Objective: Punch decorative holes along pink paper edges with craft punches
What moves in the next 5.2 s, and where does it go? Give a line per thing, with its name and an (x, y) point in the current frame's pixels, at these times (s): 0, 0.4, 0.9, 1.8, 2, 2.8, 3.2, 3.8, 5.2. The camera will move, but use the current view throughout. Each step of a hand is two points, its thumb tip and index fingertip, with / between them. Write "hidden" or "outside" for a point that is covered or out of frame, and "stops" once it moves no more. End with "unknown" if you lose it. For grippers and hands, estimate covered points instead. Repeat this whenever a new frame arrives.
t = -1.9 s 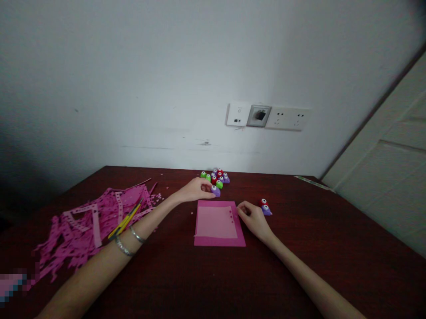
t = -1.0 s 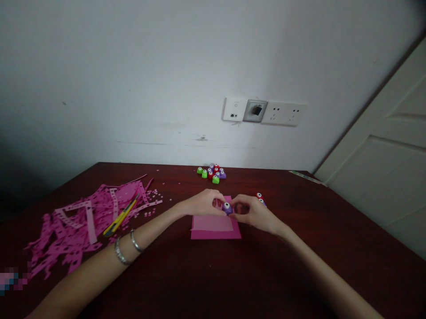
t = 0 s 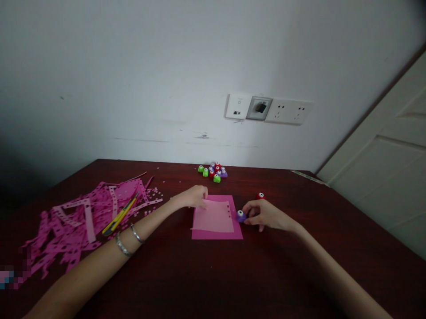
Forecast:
left hand: (206, 208)/(207, 201) (206, 199)/(208, 201) (207, 197)/(210, 198) (207, 197)/(210, 198) (206, 197)/(210, 198) (206, 196)/(209, 197) (206, 196)/(209, 197) (207, 198)/(211, 199) (216, 199)/(210, 204)
right hand: (245, 222)/(242, 216) (244, 222)/(240, 215) (243, 221)/(239, 214) (243, 220)/(239, 214) (244, 220)/(239, 213) (243, 219)/(239, 212) (243, 219)/(239, 212) (240, 221)/(236, 214) (238, 203)/(247, 216)

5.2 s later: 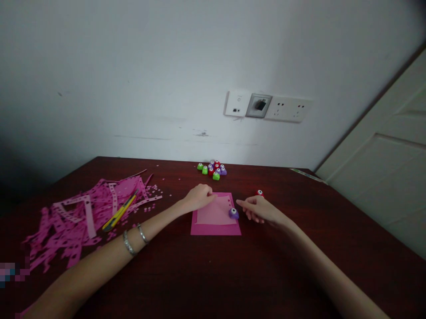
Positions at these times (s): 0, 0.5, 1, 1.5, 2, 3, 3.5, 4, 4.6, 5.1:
purple craft punch: (234, 214) (233, 214) (234, 215) (235, 215) (233, 215) (238, 215) (262, 213) (268, 212) stops
left hand: (215, 196)/(209, 201) (225, 202)/(218, 213) (241, 208)/(228, 218) (242, 211)/(228, 219) (229, 201)/(219, 203) (218, 221)/(214, 209) (217, 221)/(214, 209) (218, 221)/(214, 209) (218, 222)/(214, 209) (197, 168)/(196, 170)
right hand: (237, 200)/(245, 213) (230, 209)/(243, 226) (231, 210)/(241, 224) (231, 212)/(242, 223) (231, 211)/(247, 224) (241, 219)/(237, 213) (268, 218)/(264, 216) (253, 204)/(256, 208) (238, 204)/(241, 213) (238, 203)/(240, 212)

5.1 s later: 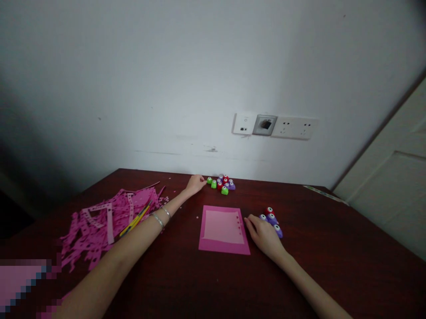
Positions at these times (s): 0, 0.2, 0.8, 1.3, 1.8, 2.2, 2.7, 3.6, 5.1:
green craft punch: (209, 181) (209, 181) (206, 179) (217, 193) (228, 222) (233, 232) (250, 235) stops
left hand: (207, 182)/(206, 183) (211, 182)/(207, 185) (209, 181)/(205, 184) (216, 196)/(214, 194) (224, 225)/(227, 219) (232, 239)/(234, 234) (213, 212)/(215, 207) (212, 217)/(214, 210) (215, 212)/(212, 215)
right hand: (247, 219)/(250, 229) (247, 219)/(250, 229) (247, 219)/(250, 229) (247, 220)/(249, 229) (245, 219)/(243, 222) (238, 238)/(237, 233) (252, 240)/(254, 238) (252, 236)/(250, 234) (251, 239)/(249, 235)

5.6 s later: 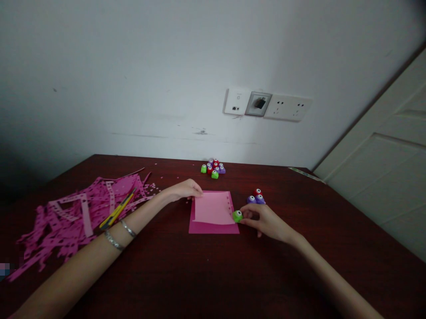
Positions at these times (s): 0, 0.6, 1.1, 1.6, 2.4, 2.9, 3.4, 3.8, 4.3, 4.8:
light pink paper sheet: (214, 208) (214, 209) (213, 208) (215, 211) (214, 218) stops
left hand: (204, 197)/(203, 200) (203, 197)/(201, 200) (203, 197)/(202, 200) (206, 198)/(205, 201) (220, 220)/(216, 211) (219, 207)/(215, 211) (218, 208)/(211, 212) (229, 207)/(221, 217) (242, 217)/(228, 223) (243, 219)/(228, 223)
right hand: (240, 220)/(238, 216) (240, 221)/(238, 217) (240, 221)/(237, 216) (239, 222)/(236, 218) (239, 225)/(235, 216) (242, 213)/(241, 216) (234, 211)/(240, 218) (233, 214)/(248, 229) (230, 217)/(245, 228) (229, 217)/(244, 227)

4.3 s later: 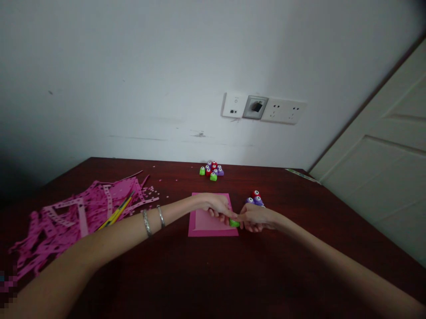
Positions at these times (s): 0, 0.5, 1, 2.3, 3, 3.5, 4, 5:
green craft punch: (234, 222) (234, 224) (233, 222) (248, 214) (253, 212) hidden hidden hidden
left hand: (241, 220)/(227, 225) (242, 221)/(227, 225) (216, 213)/(213, 209) (212, 219)/(211, 210) (212, 219)/(211, 210) (212, 220)/(211, 210) (211, 220)/(211, 210) (195, 175)/(197, 177)
right hand: (229, 219)/(244, 230) (228, 220)/(243, 229) (231, 214)/(244, 222) (253, 217)/(250, 215) (254, 210)/(254, 210) (232, 205)/(230, 210) (237, 204)/(234, 208) (226, 185)/(224, 186)

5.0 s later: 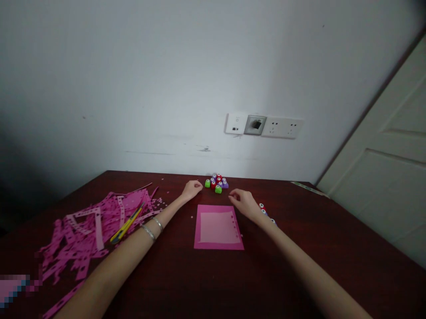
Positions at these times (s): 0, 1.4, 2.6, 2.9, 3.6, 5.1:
light pink paper sheet: (219, 228) (219, 228) (219, 232) (220, 231) (213, 235) (216, 232)
green craft punch: (218, 190) (220, 187) (247, 215) (247, 215) (242, 215) (234, 217)
left hand: (201, 188)/(203, 189) (202, 191)/(203, 192) (235, 229)/(238, 225) (235, 232)/(238, 223) (217, 213)/(217, 214) (216, 212)/(217, 212)
right hand: (231, 198)/(229, 198) (220, 189)/(223, 189) (247, 219)/(249, 216) (248, 219)/(248, 216) (243, 220)/(243, 215) (236, 221)/(235, 217)

